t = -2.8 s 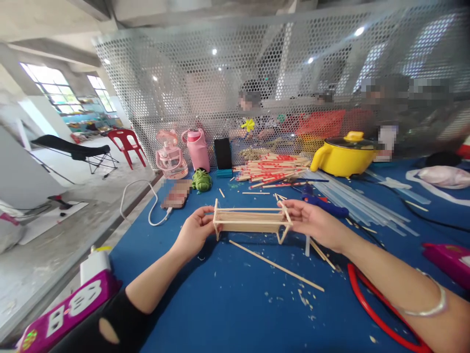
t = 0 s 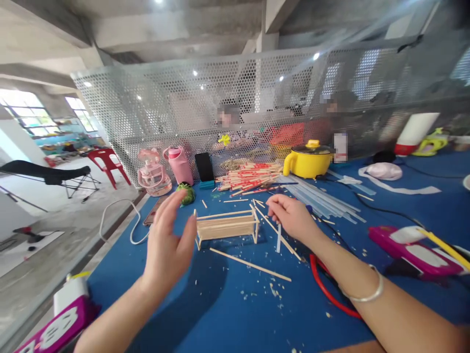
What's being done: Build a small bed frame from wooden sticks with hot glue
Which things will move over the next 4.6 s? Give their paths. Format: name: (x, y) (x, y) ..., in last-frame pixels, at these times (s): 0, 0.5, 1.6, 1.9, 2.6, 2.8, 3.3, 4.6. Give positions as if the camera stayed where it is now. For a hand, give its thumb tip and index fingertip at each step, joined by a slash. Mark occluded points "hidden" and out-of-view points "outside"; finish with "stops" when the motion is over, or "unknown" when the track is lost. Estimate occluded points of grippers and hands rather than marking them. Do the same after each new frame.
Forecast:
left hand: (193, 218)/(189, 192) (243, 220)/(245, 212) (243, 210)/(236, 210) (198, 209)/(182, 229) (191, 211)/(190, 214) (201, 225)/(206, 218) (205, 224)/(207, 218) (208, 221)/(209, 220)
right hand: (269, 204)/(267, 210) (256, 223)/(248, 217) (256, 220)/(250, 223) (259, 219)/(254, 223) (258, 217)/(253, 218) (257, 219)/(253, 218) (254, 217)/(253, 217) (253, 219)/(254, 218)

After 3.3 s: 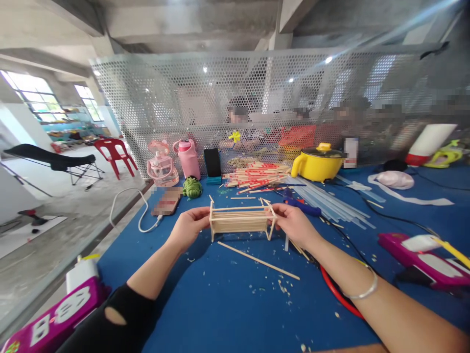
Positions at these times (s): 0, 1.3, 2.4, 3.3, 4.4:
left hand: (217, 217)/(217, 211) (219, 214)/(219, 214) (218, 215)/(218, 212) (200, 208)/(200, 207) (220, 216)/(220, 214)
right hand: (265, 214)/(263, 214) (264, 215)/(264, 215) (264, 214)/(265, 216) (275, 211)/(274, 206) (266, 214)/(265, 216)

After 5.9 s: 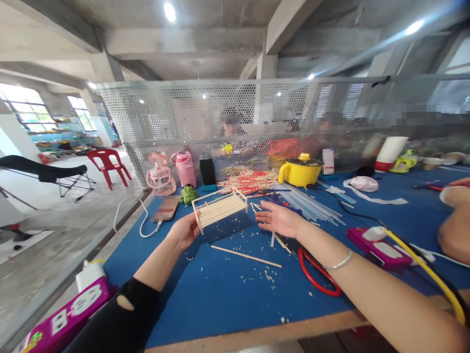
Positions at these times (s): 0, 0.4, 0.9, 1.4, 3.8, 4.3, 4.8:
wooden stick bed frame: (220, 210) (225, 209) (227, 205) (226, 208) (225, 215) (222, 219) (226, 214)
left hand: (200, 212)/(204, 211) (205, 212)/(208, 210) (208, 211)/(210, 211) (208, 215)/(211, 214) (204, 213)/(208, 211) (205, 216)/(207, 217) (207, 219)/(208, 217)
right hand: (259, 202)/(258, 206) (213, 231)/(214, 223) (240, 216)/(239, 226) (233, 203)/(231, 211) (260, 248)/(266, 261) unknown

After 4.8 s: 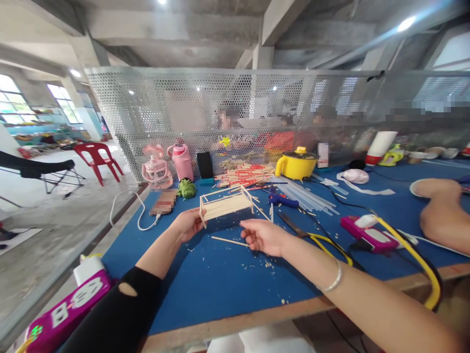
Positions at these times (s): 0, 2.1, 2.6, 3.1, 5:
wooden stick bed frame: (225, 206) (239, 211) (227, 211) (240, 187) (241, 183)
left hand: (207, 211)/(209, 208) (208, 297)/(208, 259) (242, 215)/(247, 216) (255, 212)/(254, 219) (243, 219)/(232, 212)
right hand: (241, 221)/(244, 224) (287, 232)/(273, 204) (246, 212)/(243, 214) (250, 199)/(248, 202) (251, 201)/(252, 203)

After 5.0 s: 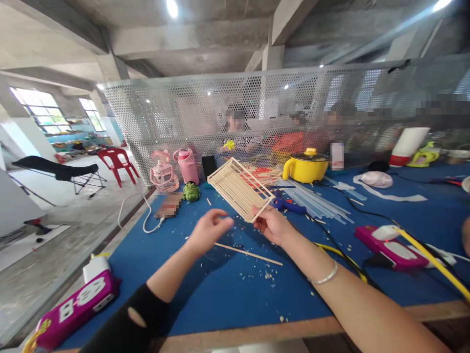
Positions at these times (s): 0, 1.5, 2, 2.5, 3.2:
wooden stick bed frame: (240, 189) (233, 215) stops
long wooden stick: (248, 254) (244, 289) (253, 247) stops
left hand: (240, 227)/(231, 218) (171, 334)/(173, 335) unknown
right hand: (250, 207)/(251, 210) (260, 272)/(256, 279) outside/(204, 268) outside/(344, 326) (251, 222)/(250, 223)

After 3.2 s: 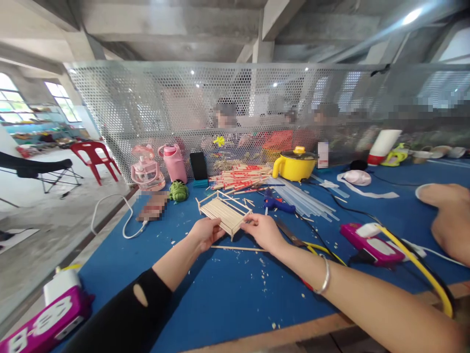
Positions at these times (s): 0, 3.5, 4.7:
wooden stick bed frame: (223, 214) (217, 252) (222, 254)
long wooden stick: (240, 249) (271, 241) (230, 235)
left hand: (221, 218)/(223, 216) (196, 233)/(195, 233) (197, 233)/(197, 237)
right hand: (243, 224)/(241, 224) (284, 242)/(288, 249) (255, 237)/(254, 239)

